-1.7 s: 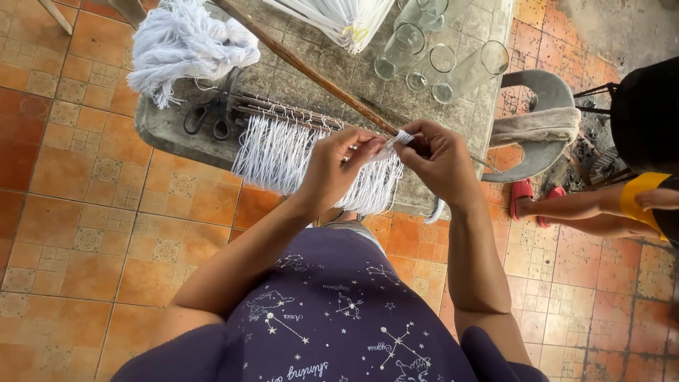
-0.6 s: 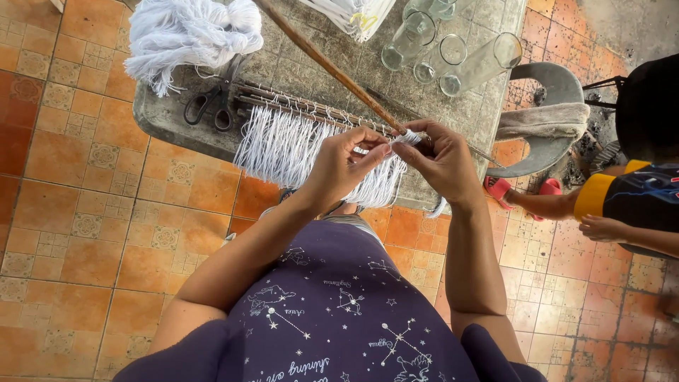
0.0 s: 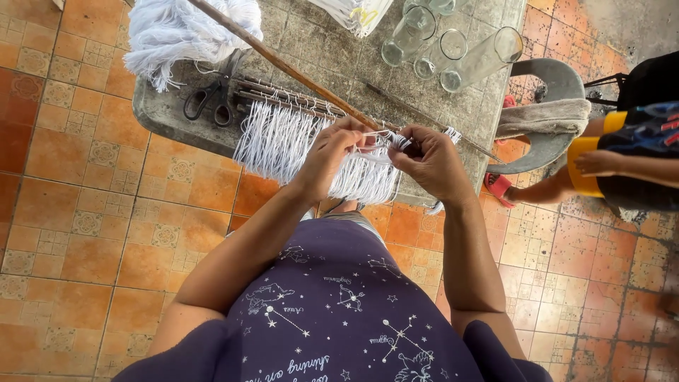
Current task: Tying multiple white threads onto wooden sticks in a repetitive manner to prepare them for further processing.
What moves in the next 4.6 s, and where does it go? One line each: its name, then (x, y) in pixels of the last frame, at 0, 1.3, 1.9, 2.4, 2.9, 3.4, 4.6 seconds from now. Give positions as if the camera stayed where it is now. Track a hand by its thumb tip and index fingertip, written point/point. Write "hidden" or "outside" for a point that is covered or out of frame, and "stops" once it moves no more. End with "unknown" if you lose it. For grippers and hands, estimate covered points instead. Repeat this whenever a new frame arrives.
light brown wooden stick with white threads: (292, 71) (326, 66) (339, 61) (330, 60) (312, 66) (282, 73) (312, 69)
left hand: (359, 136)/(362, 145) (375, 150)/(371, 149) (374, 155)/(373, 155) (369, 146)/(369, 137) (380, 159)/(376, 151) (277, 90)/(281, 92) (376, 147)/(383, 149)
right hand: (391, 156)/(393, 150) (381, 146)/(385, 147) (380, 146)/(386, 143) (383, 145)/(386, 143) (368, 153)/(373, 148) (392, 167)/(394, 165) (399, 156)/(398, 160)

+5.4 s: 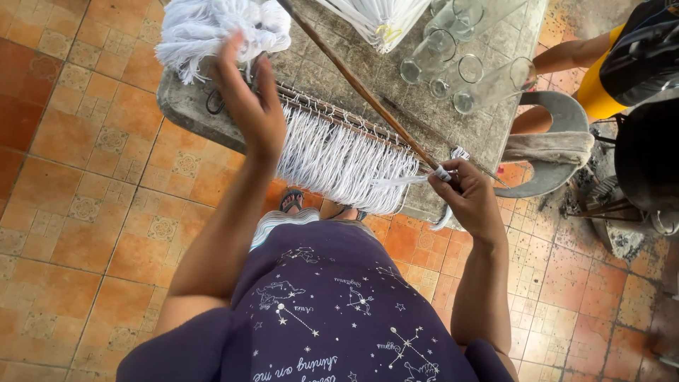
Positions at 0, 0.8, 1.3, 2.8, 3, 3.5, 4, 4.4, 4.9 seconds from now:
light brown wooden stick with white threads: (355, 83) (334, 87) (350, 83) (325, 89) (322, 91) (336, 91) (333, 91) (345, 86) (351, 83)
left hand: (260, 59)/(238, 35) (279, 58)/(296, 64) (379, 155)/(384, 138) (386, 166)/(394, 169) (316, 102)/(322, 120) (364, 154)/(368, 140) (306, 87)/(317, 93) (317, 126)/(306, 105) (362, 138)/(368, 141)
right hand: (432, 180)/(434, 175) (423, 186)/(430, 197) (416, 176)/(419, 177) (409, 174)/(415, 180) (412, 181)/(425, 192) (409, 176)/(411, 177) (407, 176)/(410, 180) (412, 172)/(415, 167) (407, 164)/(414, 171)

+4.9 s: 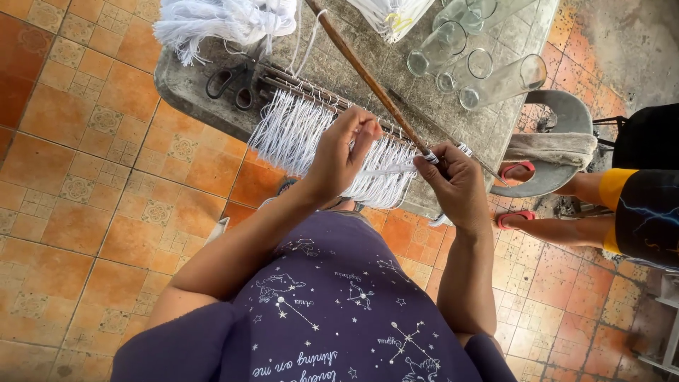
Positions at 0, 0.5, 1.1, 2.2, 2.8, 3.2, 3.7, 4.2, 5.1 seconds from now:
light brown wooden stick with white threads: (363, 72) (336, 77) (362, 73) (327, 77) (338, 79) (340, 78) (338, 79) (329, 84) (299, 90)
left hand: (371, 130)/(377, 133) (341, 104)/(352, 115) (311, 174)/(299, 182) (311, 91)/(323, 98) (393, 160)/(396, 161) (368, 138)/(378, 146) (392, 163)/(397, 162) (316, 105)/(328, 106) (325, 138)/(337, 142)
right hand: (416, 159)/(423, 167) (414, 170)/(418, 174) (423, 163)/(426, 159) (410, 168)/(414, 161) (408, 161)/(409, 155) (410, 163)/(414, 158) (410, 164)/(413, 156) (406, 170)/(411, 154) (405, 172)/(410, 160)

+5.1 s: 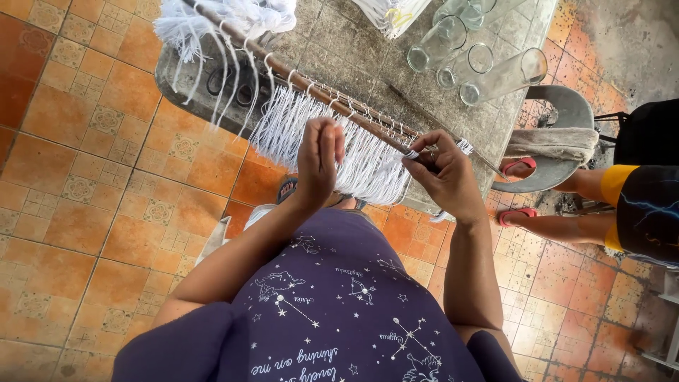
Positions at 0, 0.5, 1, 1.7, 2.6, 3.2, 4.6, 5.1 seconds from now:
light brown wooden stick with white threads: (301, 83) (308, 71) (295, 71) (284, 71) (343, 54) (360, 54) (404, 102) (414, 113)
left hand: (327, 132)/(339, 135) (334, 186)/(320, 194) (384, 136)/(392, 142) (344, 127)/(355, 134) (407, 137)/(410, 138) (396, 151)/(396, 147) (600, 323)/(606, 315) (526, 190)/(543, 164)
right hand: (408, 164)/(412, 152) (410, 148)/(414, 137) (403, 150)/(405, 142) (405, 150)/(406, 141) (429, 134)/(434, 125) (451, 123)/(446, 126) (553, 148)/(516, 145) (574, 162)/(530, 158)

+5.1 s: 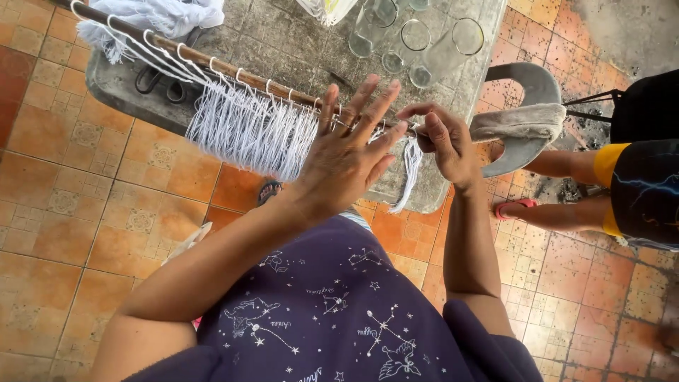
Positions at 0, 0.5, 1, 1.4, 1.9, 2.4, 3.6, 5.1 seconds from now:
light brown wooden stick with white threads: (244, 76) (238, 70) (237, 75) (234, 56) (239, 61) (230, 64) (210, 80) (304, 84)
left hand: (399, 156)/(408, 124) (334, 154)/(352, 124) (350, 160)/(356, 133) (281, 180)/(278, 182) (161, 74)/(108, 34) (232, 105)/(214, 58) (299, 152)/(308, 117) (349, 120)/(354, 111)
right hand: (430, 117)/(400, 120) (419, 119)/(399, 116) (398, 111)/(373, 110) (395, 103)/(384, 91) (399, 106)/(385, 110) (399, 105)/(381, 113) (368, 112)/(344, 120) (438, 150)/(445, 141)

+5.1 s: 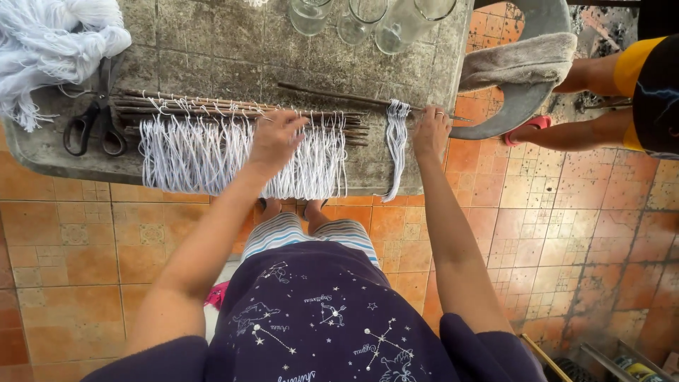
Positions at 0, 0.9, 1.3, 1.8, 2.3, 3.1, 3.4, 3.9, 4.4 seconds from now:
dark wooden stick with white threads: (371, 103) (411, 138) (311, 117) (244, 161) (113, 230) (114, 189) (124, 175) (144, 180) (145, 175)
left hand: (304, 132)/(306, 121) (428, 146)/(443, 141) (285, 168)/(289, 163) (299, 231)/(303, 223) (261, 268)/(254, 251) (209, 266)/(236, 246) (217, 250)/(234, 230) (214, 240)/(233, 244) (177, 260)/(214, 254)
right hand: (420, 124)/(425, 114) (480, 175)/(480, 171) (481, 203)/(472, 194) (336, 222)/(322, 206) (254, 275)/(254, 235) (264, 221)/(274, 209) (270, 210)/(278, 199) (268, 203)/(274, 191) (271, 203)/(278, 195)

